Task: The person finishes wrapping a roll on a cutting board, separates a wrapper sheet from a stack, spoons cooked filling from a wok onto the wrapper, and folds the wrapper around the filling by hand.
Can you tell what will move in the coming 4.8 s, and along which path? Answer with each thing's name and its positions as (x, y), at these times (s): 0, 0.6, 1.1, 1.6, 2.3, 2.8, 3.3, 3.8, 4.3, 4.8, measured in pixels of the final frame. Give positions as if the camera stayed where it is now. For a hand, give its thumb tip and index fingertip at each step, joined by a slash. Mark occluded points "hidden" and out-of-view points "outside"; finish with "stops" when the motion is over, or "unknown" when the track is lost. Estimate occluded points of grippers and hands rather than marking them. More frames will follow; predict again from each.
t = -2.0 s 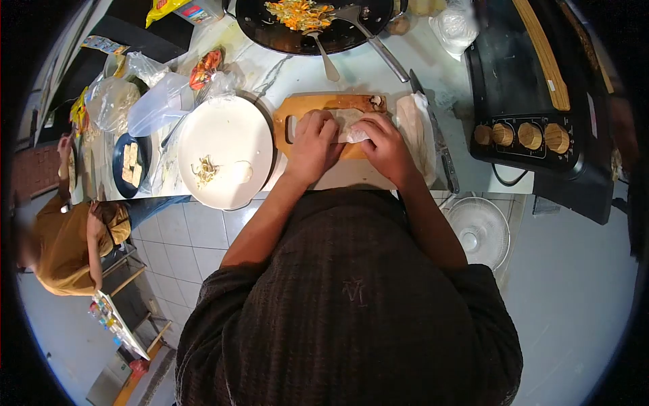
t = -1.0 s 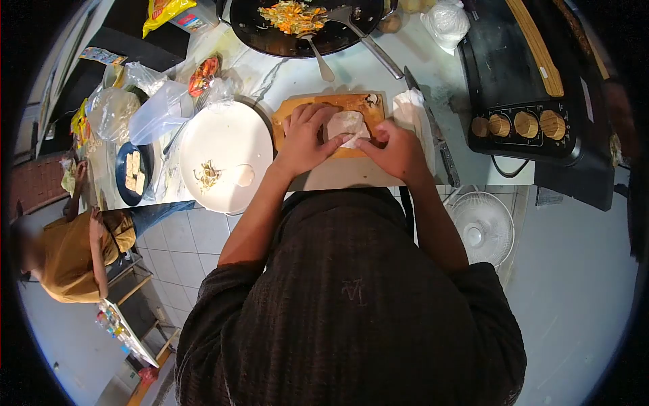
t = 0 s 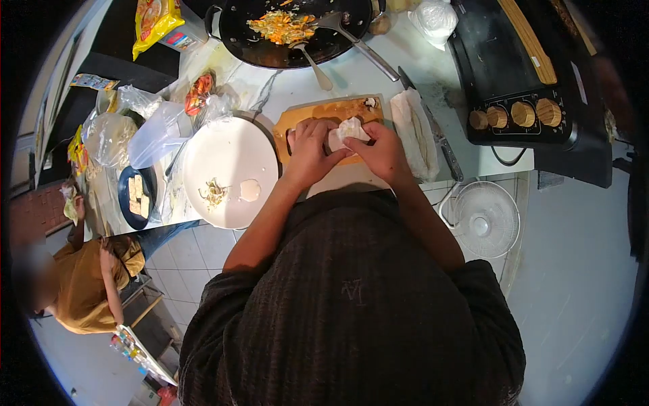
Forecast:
filled spring roll: (347, 134) (345, 129) (289, 149) (245, 133) (229, 131) (231, 134) (231, 138) (236, 144) (233, 145) (232, 139)
left hand: (345, 152)/(335, 125) (344, 147)/(336, 125) (280, 156)/(273, 141) (228, 144)/(223, 137) (210, 140)/(206, 132) (210, 140)/(211, 131) (211, 140)/(214, 135) (214, 147)/(209, 139) (226, 158)/(215, 145) (212, 155)/(207, 149)
right hand: (346, 142)/(356, 135) (348, 136)/(351, 130) (287, 145)/(291, 133) (231, 137)/(237, 130) (217, 133)/(222, 127) (220, 132)/(226, 129) (222, 137)/(227, 133) (226, 137)/(235, 130) (231, 144)/(233, 136) (250, 136)/(253, 131)

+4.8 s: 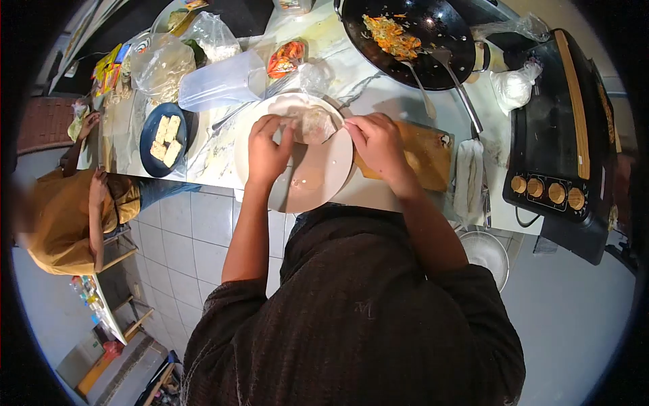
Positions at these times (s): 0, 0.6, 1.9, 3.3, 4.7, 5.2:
left hand: (293, 128)/(288, 120) (360, 116)/(353, 123) (426, 140)/(415, 146) (468, 193)/(475, 188) (459, 195)/(462, 191) (456, 192)/(460, 187)
right hand: (348, 127)/(351, 123) (445, 158)/(446, 155) (471, 184)/(477, 180) (486, 187)/(487, 188) (490, 191)/(493, 190) (466, 201)/(467, 195)

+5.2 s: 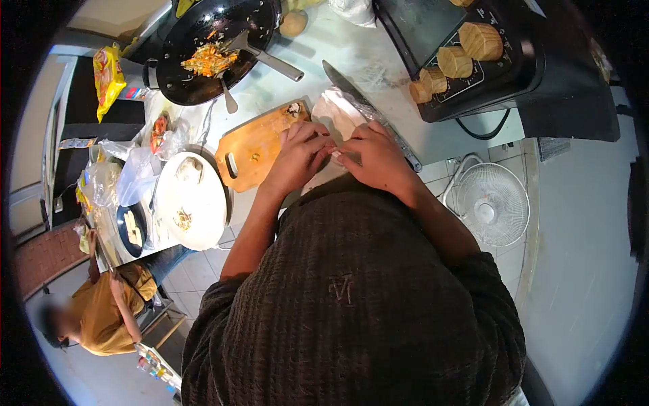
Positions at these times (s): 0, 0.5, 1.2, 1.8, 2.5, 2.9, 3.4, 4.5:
right hand: (344, 157)/(345, 149) (348, 150)/(348, 148) (350, 149)/(350, 147) (356, 147)/(355, 137) (352, 150)/(350, 141) (364, 139)/(358, 133) (379, 126)/(370, 119) (354, 132)/(361, 124)

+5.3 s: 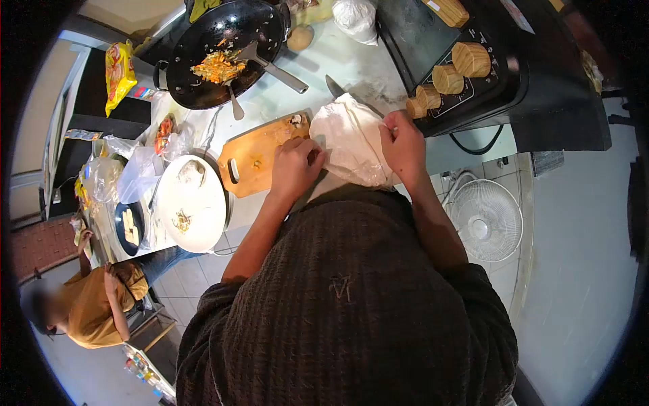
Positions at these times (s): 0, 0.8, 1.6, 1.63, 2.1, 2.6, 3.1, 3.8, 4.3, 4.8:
left hand: (323, 156)/(316, 153) (320, 147)/(313, 137) (330, 148)/(332, 130) (329, 149)/(332, 132) (322, 159)/(322, 147) (337, 138)/(335, 130) (325, 129)/(316, 110) (317, 142)/(304, 132) (346, 127)/(340, 129) (323, 127)/(320, 135)
right hand: (383, 127)/(388, 123) (386, 130)/(380, 123) (381, 133)/(377, 130) (381, 133)/(377, 130) (380, 132)/(376, 129) (350, 153)/(355, 136) (365, 143)/(367, 138) (386, 124)/(388, 122) (372, 135)/(371, 130) (359, 140)/(364, 126)

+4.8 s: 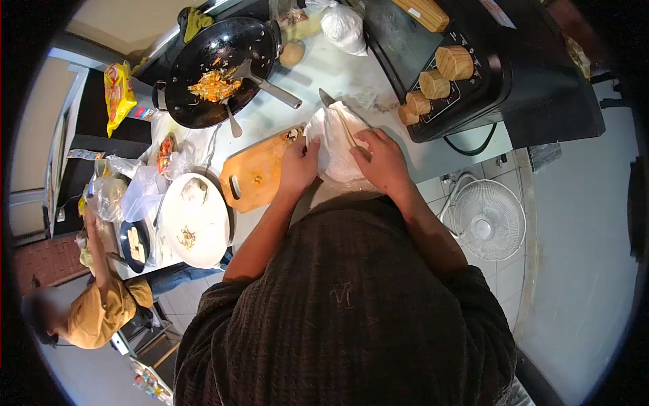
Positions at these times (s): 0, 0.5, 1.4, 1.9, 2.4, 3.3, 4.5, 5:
stack of white wrappers: (342, 145) (341, 148) (345, 148) (347, 148) (346, 149) (352, 163) stops
left hand: (319, 140)/(317, 148) (318, 145)/(325, 143) (287, 137)/(312, 127) (305, 155)/(315, 132) (308, 145)/(319, 131) (336, 140)/(333, 137) (332, 128)/(339, 137) (337, 130)/(343, 136)
right hand: (355, 150)/(359, 137) (359, 145)/(360, 134) (364, 129)/(367, 125) (368, 128)/(373, 128) (362, 132)/(364, 128) (360, 137)/(365, 133) (350, 151)/(358, 146) (350, 131)/(353, 130)

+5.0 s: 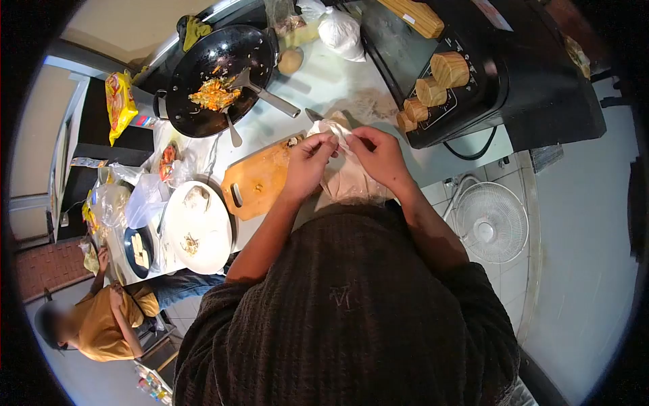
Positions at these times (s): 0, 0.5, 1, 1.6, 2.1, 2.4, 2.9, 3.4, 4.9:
single thin wrapper sheet: (335, 147) (337, 155) (321, 162) (261, 181) (237, 183) (266, 169) (304, 165) (281, 165) (291, 169)
stack of white wrappers: (351, 173) (362, 163) (364, 163) (346, 156) (340, 159) (355, 141) stops
left hand: (335, 139)/(341, 144) (315, 144)/(327, 147) (281, 168)/(297, 155) (201, 186)/(218, 161) (195, 178)/(205, 162) (231, 166)/(244, 157) (262, 166)/(265, 159) (261, 170)/(266, 163) (256, 171)/(251, 174)
right hand: (349, 139)/(351, 137) (360, 126)/(363, 122) (365, 129)/(367, 125) (374, 126)/(375, 127) (338, 157)/(347, 130) (273, 200)/(283, 152) (309, 150)/(300, 148) (307, 162)/(305, 155) (328, 162)/(339, 162)

